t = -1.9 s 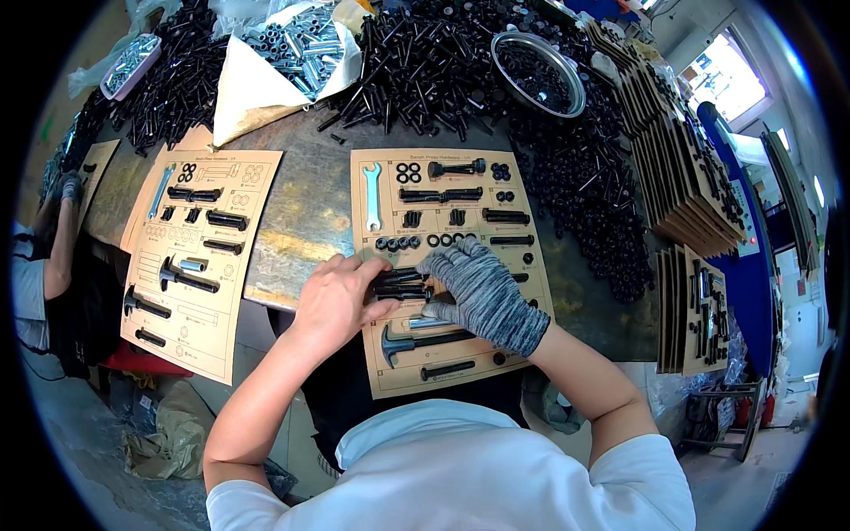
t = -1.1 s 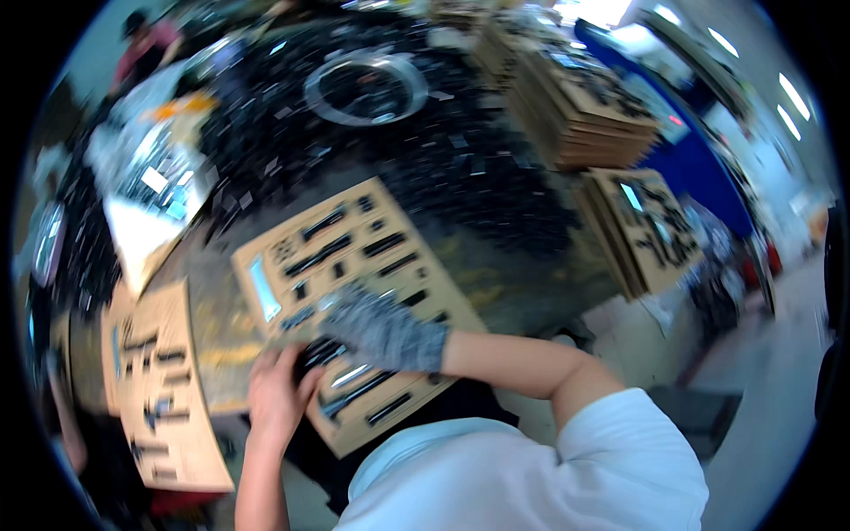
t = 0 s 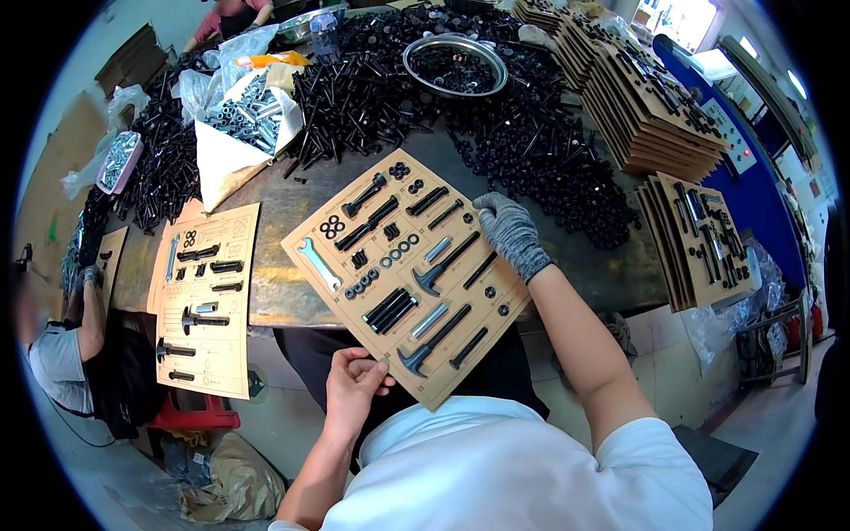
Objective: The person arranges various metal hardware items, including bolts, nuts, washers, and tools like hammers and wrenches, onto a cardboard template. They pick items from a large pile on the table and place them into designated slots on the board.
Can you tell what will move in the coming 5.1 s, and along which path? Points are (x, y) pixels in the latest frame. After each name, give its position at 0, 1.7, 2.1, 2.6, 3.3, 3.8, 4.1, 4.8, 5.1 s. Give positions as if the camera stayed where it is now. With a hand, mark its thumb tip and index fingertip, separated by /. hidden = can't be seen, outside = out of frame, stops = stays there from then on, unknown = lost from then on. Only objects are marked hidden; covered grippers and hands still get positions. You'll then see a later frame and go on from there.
cardboard template with full hardware set: (409, 276) (428, 272) (485, 259) (663, 224) (715, 226) (709, 223) (711, 230) stops
left hand: (383, 362)/(368, 354) (326, 182)/(334, 184) (368, 147)/(378, 151) (584, 116)/(588, 120) (680, 153)/(682, 155) (674, 155)/(676, 156) (692, 180)/(696, 170) (672, 196)/(684, 180) (402, 241)/(404, 218)
right hand: (483, 210)/(479, 204) (523, 352)/(517, 321) (608, 338)/(594, 304) (740, 287)/(731, 274) (762, 268)/(760, 266) (754, 274)/(751, 271) (737, 227)/(738, 219) (721, 217)/(725, 205) (630, 263)/(632, 237)

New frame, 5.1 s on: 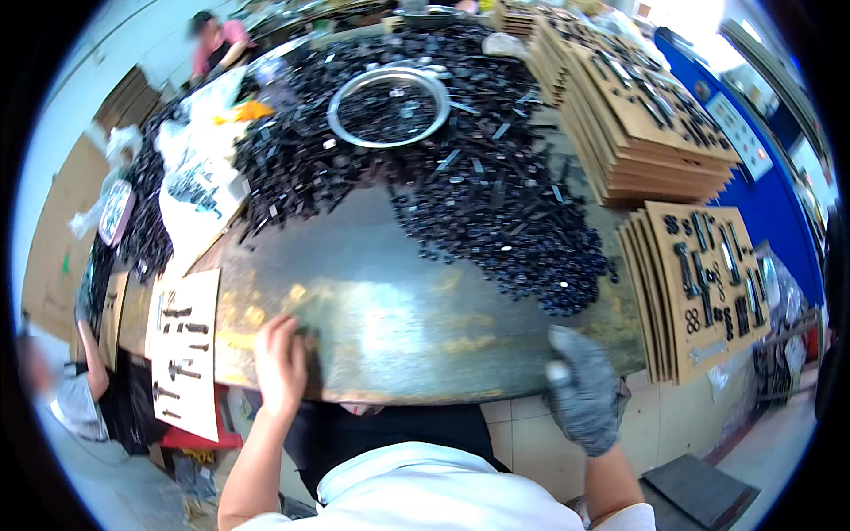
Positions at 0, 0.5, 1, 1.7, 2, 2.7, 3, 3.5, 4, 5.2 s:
cardboard template with partial hardware set: (185, 352) (185, 352) (201, 357) (248, 357) (298, 352) (351, 346) stops
bunch of long black bolts: hidden hidden hidden hidden hidden hidden hidden (268, 199) (299, 194) (243, 386)
left hand: (295, 341)/(293, 320) (151, 403)/(148, 395) (143, 368)/(144, 363) (176, 383)/(173, 369) (208, 388)/(205, 373) (242, 259)/(246, 252) (304, 213)/(303, 210) (279, 197)/(271, 197) (297, 206)/(301, 200) (251, 392)/(242, 379)
right hand: (547, 374)/(555, 340) (272, 296)/(282, 253) (204, 381)/(204, 371) (266, 374)/(262, 360) (331, 360)/(330, 347) (353, 210)/(355, 202) (361, 190)/(372, 180) (310, 186)/(335, 179) (378, 250)/(383, 250) (278, 403)/(276, 391)

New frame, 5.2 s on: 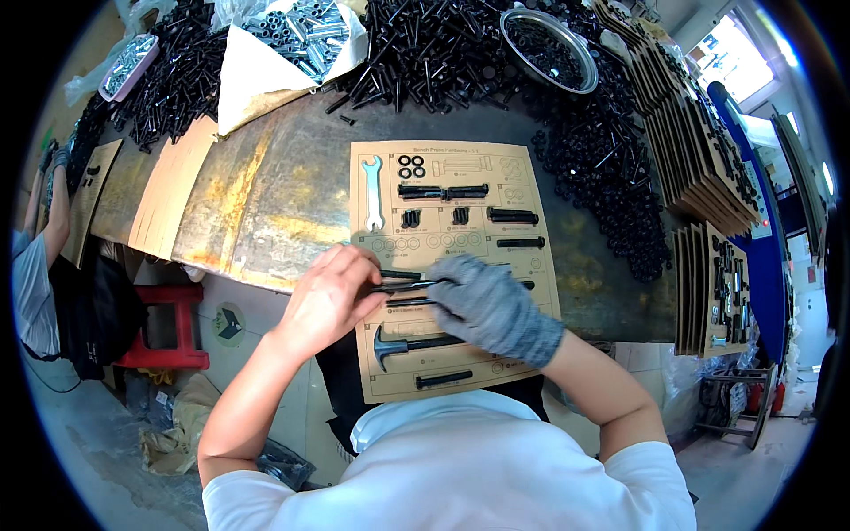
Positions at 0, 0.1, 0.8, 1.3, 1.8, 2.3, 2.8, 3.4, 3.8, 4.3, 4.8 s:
bunch of long black bolts: (402, 285) (394, 283) (404, 284) (414, 281) (416, 271) stops
left hand: (375, 298)/(370, 275) (372, 301)/(368, 261) (394, 304)/(383, 271) (409, 296)/(401, 265) (464, 250)/(453, 204) (543, 207)/(542, 198) (598, 236)/(608, 216) (604, 249)/(611, 238) (604, 253)/(611, 237) (609, 253)/(610, 236) (611, 250)/(620, 235)
right hand: (435, 314)/(434, 297) (423, 308)/(423, 292) (431, 303)/(428, 255) (441, 297)/(439, 252) (568, 142)/(563, 128) (584, 221)/(583, 197) (617, 277)/(635, 250) (618, 277)/(626, 266) (608, 265)/(614, 255) (633, 254)/(636, 241) (626, 250)/(626, 243)

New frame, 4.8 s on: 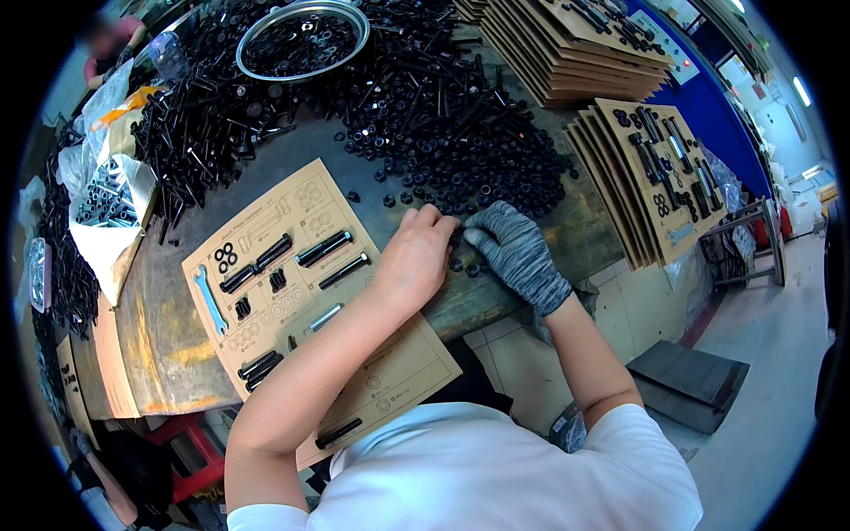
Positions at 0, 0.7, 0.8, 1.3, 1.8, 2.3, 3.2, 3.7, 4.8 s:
row of four black nuts: (453, 239) (461, 252) (450, 256) (239, 355) (243, 353) stops
cluster of small black nuts: (471, 268) (476, 274) (468, 280) (468, 295) (465, 299) (299, 206) stops
left hand: (446, 249)/(451, 224) (453, 255)/(460, 243) (438, 261)/(447, 248) (230, 371)/(227, 357) (234, 374)/(225, 357) (180, 358)/(179, 347) (175, 347)/(176, 340) (343, 211)/(342, 199) (307, 261)/(294, 243)
right hand: (471, 235)/(472, 224) (474, 292)/(475, 263) (472, 291)/(472, 268) (476, 307)/(469, 288) (467, 312)/(461, 297) (288, 226)/(278, 214) (282, 203)/(261, 183) (388, 223)/(384, 211) (450, 285)/(451, 262)

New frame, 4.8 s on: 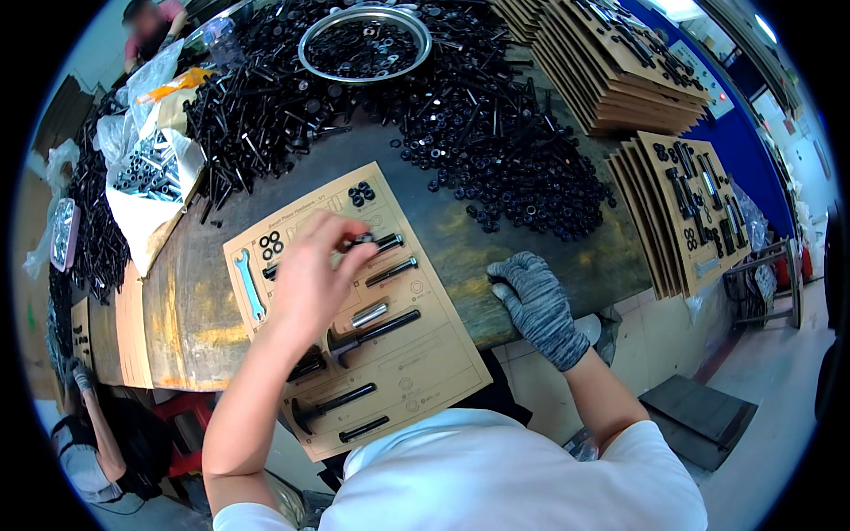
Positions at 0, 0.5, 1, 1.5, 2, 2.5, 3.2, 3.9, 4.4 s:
pair of large black nuts: (363, 239) (301, 305) (377, 368) (405, 416) (408, 400) stops
few small black nuts: (497, 279) (377, 221) (371, 227) stops
single thin black bolt: hidden hidden hidden hidden hidden hidden (524, 117) (389, 365) (391, 371)
silver metal sleeve: hidden hidden hidden hidden hidden hidden hidden (157, 254) (324, 402)
left hand: (369, 251)/(358, 232) (302, 318)/(287, 302) (367, 385)/(356, 368) (400, 433)/(390, 421) (353, 397)/(333, 382) (313, 358)/(302, 343) (171, 184)/(174, 174) (157, 275)/(150, 266) (311, 413)/(305, 409)
right hand: (494, 290)/(498, 268) (367, 233)/(358, 219) (397, 244)/(387, 224) (418, 389)/(409, 369) (410, 360)/(410, 338) (496, 190)/(489, 175) (534, 129)/(524, 115) (408, 369)/(401, 358) (409, 377)/(403, 363)

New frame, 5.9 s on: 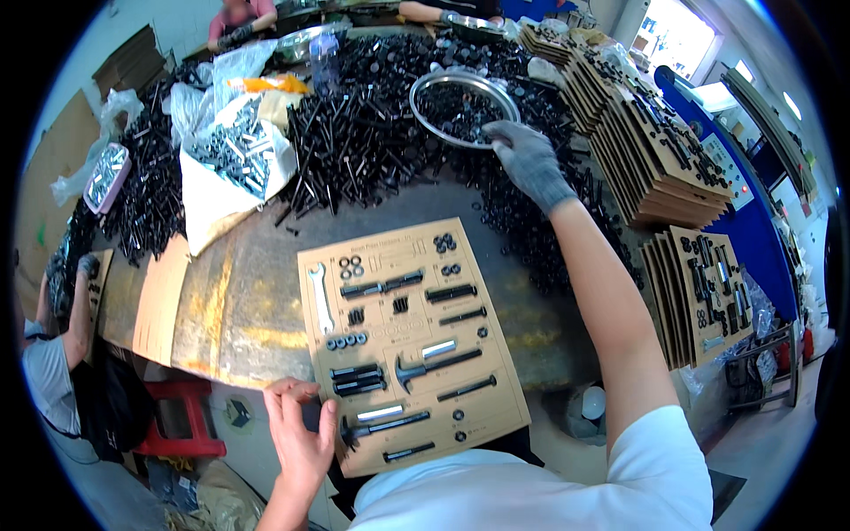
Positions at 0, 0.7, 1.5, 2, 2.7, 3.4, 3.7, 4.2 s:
small bunch of black washers: hidden hidden (482, 107) (381, 223) (396, 329) (404, 331) stops
left hand: (329, 409)/(312, 393) (336, 363)/(333, 355) (335, 363)/(333, 357) (365, 266)/(357, 246) (383, 338)/(379, 333) (375, 340)/(383, 332) (372, 337)/(381, 335) (370, 334)/(376, 325)
right hand: (488, 146)/(486, 136) (477, 109)/(481, 106) (478, 107)/(481, 105) (387, 226)/(388, 217) (403, 329)/(403, 322) (430, 332)/(417, 326) (426, 332)/(410, 327) (444, 336)/(428, 326)

